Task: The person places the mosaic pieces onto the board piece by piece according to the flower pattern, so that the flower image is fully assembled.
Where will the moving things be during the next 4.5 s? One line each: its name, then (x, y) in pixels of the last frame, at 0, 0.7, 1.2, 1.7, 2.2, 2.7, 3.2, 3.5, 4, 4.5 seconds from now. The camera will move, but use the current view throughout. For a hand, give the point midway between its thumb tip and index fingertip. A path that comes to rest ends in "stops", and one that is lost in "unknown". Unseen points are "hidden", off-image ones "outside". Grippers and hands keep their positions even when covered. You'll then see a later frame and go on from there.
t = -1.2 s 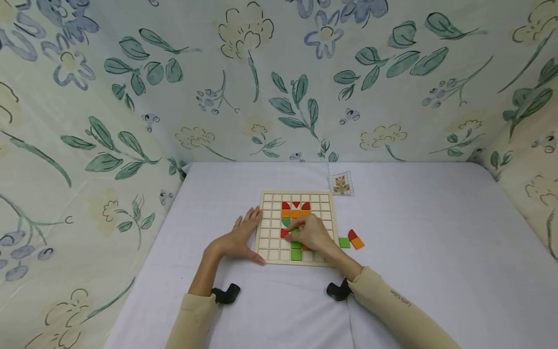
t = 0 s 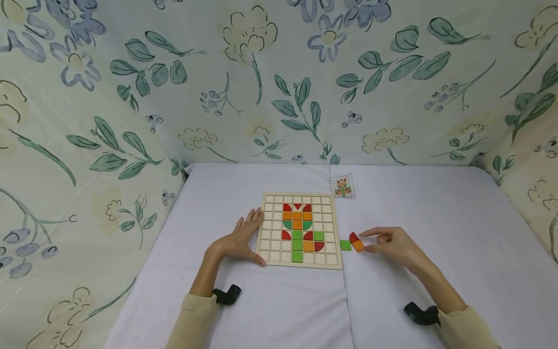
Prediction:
orange square tile: (358, 246) (358, 247) (361, 248) (358, 249) (357, 244) (321, 243) (293, 244) (288, 245) stops
right hand: (366, 244) (364, 248) (365, 249) (364, 251) (363, 247) (328, 244) (299, 248) (294, 249) stops

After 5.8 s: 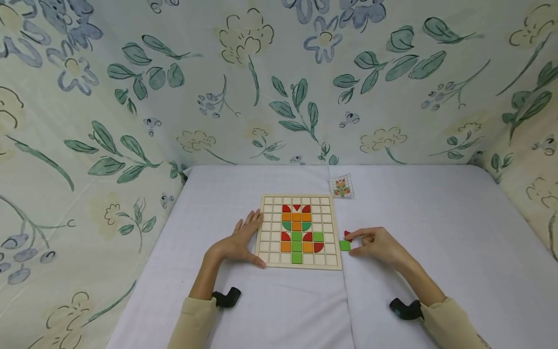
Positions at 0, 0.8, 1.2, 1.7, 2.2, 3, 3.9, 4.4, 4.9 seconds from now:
green square tile: (344, 245) (346, 245) (345, 245) (341, 234) (296, 236) (279, 236) stops
right hand: (353, 247) (351, 246) (353, 247) (348, 236) (302, 239) (284, 237) (281, 237) (308, 229) (356, 229)

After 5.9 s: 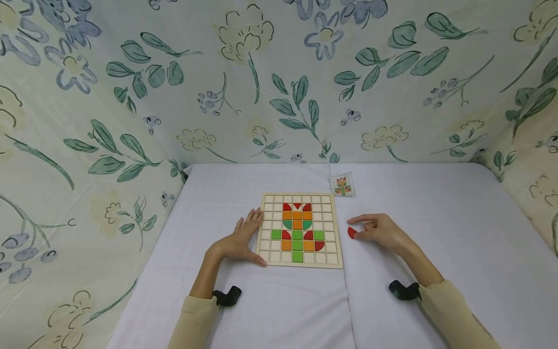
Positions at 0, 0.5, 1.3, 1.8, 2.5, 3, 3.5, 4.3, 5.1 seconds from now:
red quarter-circle tile: (352, 233) (350, 231) (352, 230) (351, 231) (350, 230) (350, 230) (329, 228) (288, 238) (289, 239)
right hand: (358, 231) (357, 231) (359, 233) (357, 231) (355, 231) (356, 232) (334, 229) (290, 242) (292, 243)

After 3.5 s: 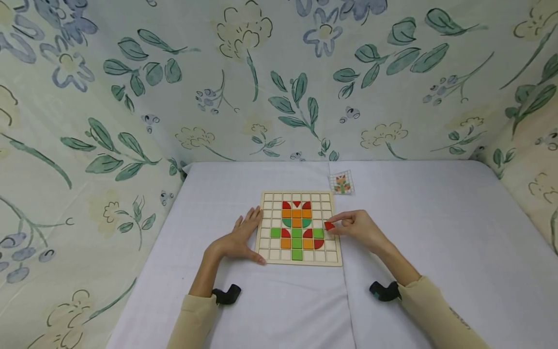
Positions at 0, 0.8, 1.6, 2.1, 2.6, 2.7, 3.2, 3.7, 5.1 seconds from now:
red quarter-circle tile: (329, 226) (287, 237) (288, 237) (320, 228) (352, 228) (352, 228) (349, 226) stops
right hand: (333, 228) (290, 240) (291, 241) (324, 231) (357, 230) (356, 230) (356, 229) (359, 226) (354, 227)

